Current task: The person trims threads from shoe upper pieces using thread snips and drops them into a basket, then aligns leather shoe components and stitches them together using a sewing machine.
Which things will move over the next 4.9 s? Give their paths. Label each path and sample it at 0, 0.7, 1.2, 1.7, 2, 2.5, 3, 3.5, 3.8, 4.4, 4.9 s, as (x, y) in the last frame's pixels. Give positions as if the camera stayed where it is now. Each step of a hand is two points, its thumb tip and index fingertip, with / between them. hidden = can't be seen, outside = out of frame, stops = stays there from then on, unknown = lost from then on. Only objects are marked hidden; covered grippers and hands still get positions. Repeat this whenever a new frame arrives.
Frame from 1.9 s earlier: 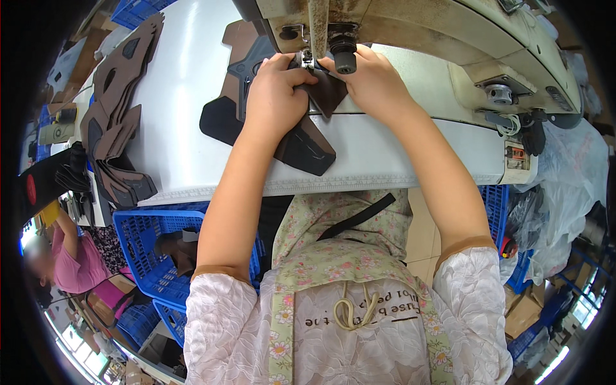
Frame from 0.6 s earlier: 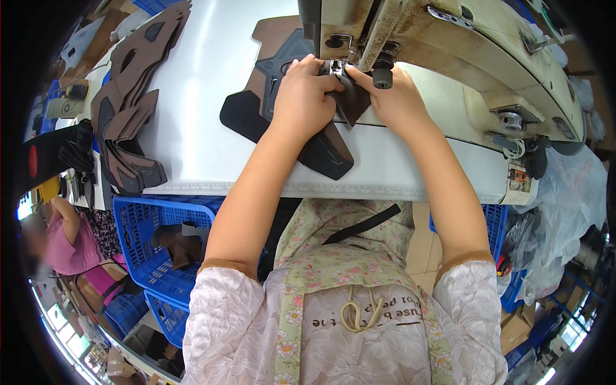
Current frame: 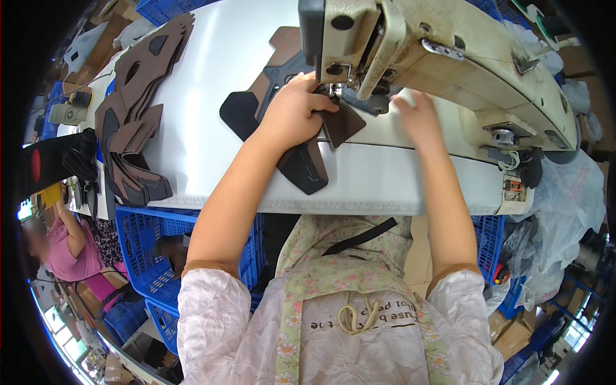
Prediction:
brown and black shoe upper: (289, 96) (302, 84) (326, 102) (325, 104) (326, 105) (323, 104) (326, 104) (326, 106) (325, 107) (327, 100) (327, 101)
left hand: (306, 114)/(335, 106) (309, 114)/(332, 109) (293, 105)/(324, 104) (294, 125)/(319, 103) (293, 125)/(316, 104) (293, 121)/(316, 102) (294, 122)/(317, 104) (296, 122)/(317, 103) (292, 127)/(316, 103) (315, 124)/(325, 110) (303, 131)/(325, 110)
right hand: (393, 100)/(401, 85) (424, 77)/(430, 57) (434, 126)/(427, 95) (430, 150)/(430, 134) (510, 158)/(518, 147) (569, 149)/(563, 141) (578, 128)/(571, 125) (590, 126)/(595, 126) (422, 176)/(413, 158) (365, 138)/(347, 110) (359, 125)/(338, 108)

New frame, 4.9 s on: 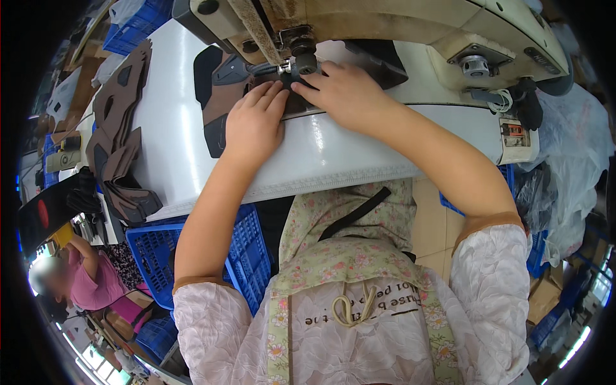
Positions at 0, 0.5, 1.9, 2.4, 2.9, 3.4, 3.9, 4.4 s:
brown and black shoe upper: (284, 81) (281, 82) (283, 80) (282, 78) (285, 75) (284, 72) (284, 66) (283, 64)
left hand: (268, 116)/(284, 90) (252, 112)/(274, 92) (255, 107)/(276, 90) (256, 104)/(275, 89) (257, 108)/(275, 90) (252, 108)/(275, 89) (253, 92)/(269, 79) (252, 88)/(269, 73)
right hand: (324, 97)/(298, 85) (327, 94)/(300, 84) (328, 93)/(307, 81) (329, 94)/(304, 76) (343, 105)/(326, 93) (333, 104)/(319, 89) (327, 105)/(329, 102) (322, 103)/(322, 98)

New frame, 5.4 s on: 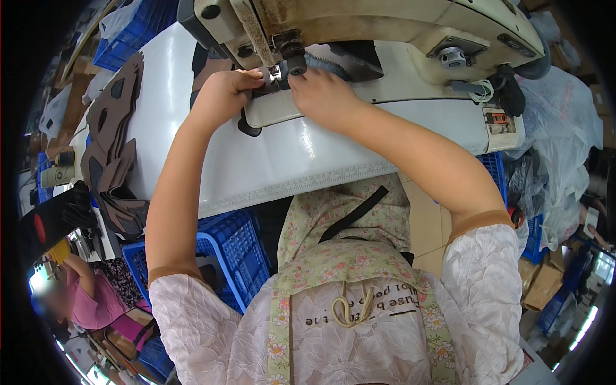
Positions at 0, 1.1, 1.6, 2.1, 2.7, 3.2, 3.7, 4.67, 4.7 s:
brown and black shoe upper: (269, 69) (265, 66) (264, 65) (267, 69) (265, 67) (265, 65) (265, 66) (291, 65) (290, 65)
gray sewing machine handwheel: (539, 64) (539, 64) (539, 64) (539, 64) (539, 64) (539, 64) (539, 64) (530, 53) (529, 54)
left hand: (236, 96)/(260, 81) (241, 90)/(258, 76) (249, 78)/(260, 69) (250, 82)/(262, 72) (249, 83)/(262, 73) (249, 82)/(263, 72) (248, 83)/(261, 72) (241, 87)/(257, 74) (241, 87)/(258, 74)
right hand: (302, 97)/(302, 91) (305, 91)/(303, 86) (298, 85)/(298, 82) (299, 89)/(299, 85) (288, 84)/(293, 78) (289, 83)/(293, 76) (300, 86)/(298, 80) (536, 57)/(536, 58) (535, 62)/(535, 64)

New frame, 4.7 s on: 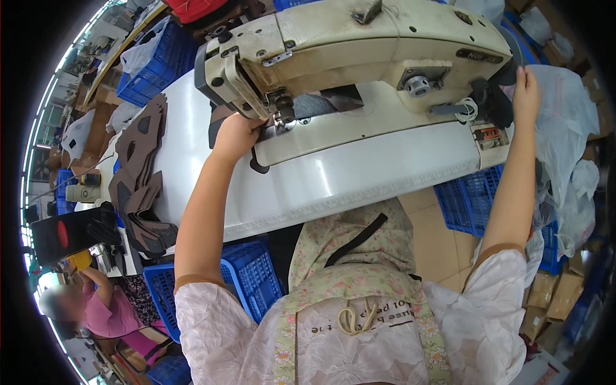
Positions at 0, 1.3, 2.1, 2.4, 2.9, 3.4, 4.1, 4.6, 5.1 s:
brown and black shoe upper: (294, 108) (280, 110) (220, 144) (227, 138) (207, 148) (203, 154) (207, 160) (199, 165) (183, 182)
thread snips: (489, 134) (484, 132) (229, 136) (260, 154) (263, 152) (242, 141) (484, 138) (494, 141) (494, 141)
left hand: (253, 129)/(266, 117) (244, 124)/(256, 116) (279, 148)/(273, 138) (277, 150)/(272, 135) (227, 170)/(230, 147) (221, 175)/(224, 151) (212, 178)/(215, 155) (206, 182)/(209, 158) (195, 198)/(196, 173)
right hand: (518, 66)/(520, 69) (486, 134)/(487, 129) (218, 154)/(257, 87) (249, 155)/(255, 135) (271, 162)/(272, 141) (256, 146)/(255, 140) (484, 143)/(485, 132) (509, 82)/(511, 77) (455, 53)/(458, 53)

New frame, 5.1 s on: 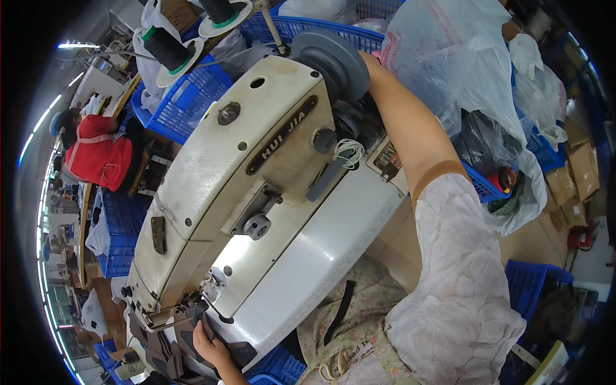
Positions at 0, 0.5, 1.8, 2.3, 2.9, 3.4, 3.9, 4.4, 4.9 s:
brown and black shoe upper: (195, 332) (198, 322) (158, 337) outside (272, 341) (275, 337) stops
small dark leather panel: hidden hidden (463, 15) outside (293, 258) (256, 300) (254, 293) (227, 292) (246, 301)
left hand: (210, 339)/(200, 322) (212, 331)/(203, 313) (155, 359)/(153, 350) outside (257, 312)/(241, 307) (256, 298)/(253, 296) (242, 292)/(236, 304) (207, 289)/(208, 281) (237, 291)/(227, 292)
right hand: (339, 70)/(344, 65) (359, 67)/(360, 59) (473, 20)/(474, 9) outside (302, 275)/(305, 267) (267, 317)/(260, 312) (276, 282)/(276, 278) (270, 304)/(260, 281) (269, 304)/(256, 282)

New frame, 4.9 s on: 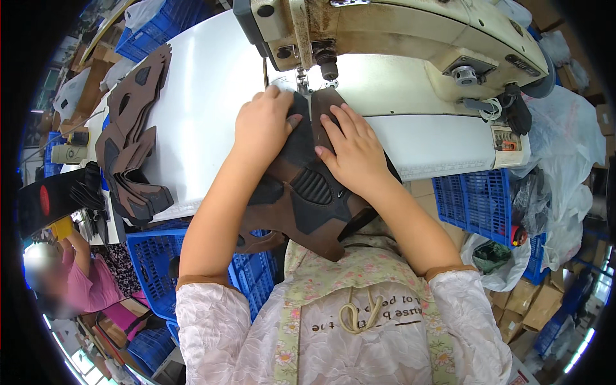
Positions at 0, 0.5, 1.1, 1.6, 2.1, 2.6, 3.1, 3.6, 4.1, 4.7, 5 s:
brown and black shoe upper: (298, 188) (301, 190) (304, 191) (303, 189) (301, 181) (302, 175) (304, 173) (304, 173) (303, 174) (303, 172) (308, 168)
small dark leather panel: (296, 130) (300, 124) (300, 118) (300, 116) (297, 111) (296, 106) (294, 104) stops
left hand: (299, 112)/(281, 107) (300, 138)/(301, 114) (302, 138)/(302, 110) (301, 141)/(302, 112) (297, 129)/(299, 102) (297, 122)/(297, 95) (296, 122)/(299, 95) (294, 123)/(305, 95) (293, 123)/(304, 96) (296, 122)/(303, 99) (298, 119)/(307, 95)
right hand: (320, 150)/(327, 118) (321, 150)/(327, 117) (322, 151)/(328, 118) (322, 152)/(328, 119) (318, 141)/(323, 108) (318, 134)/(321, 101) (316, 133)/(320, 101) unknown

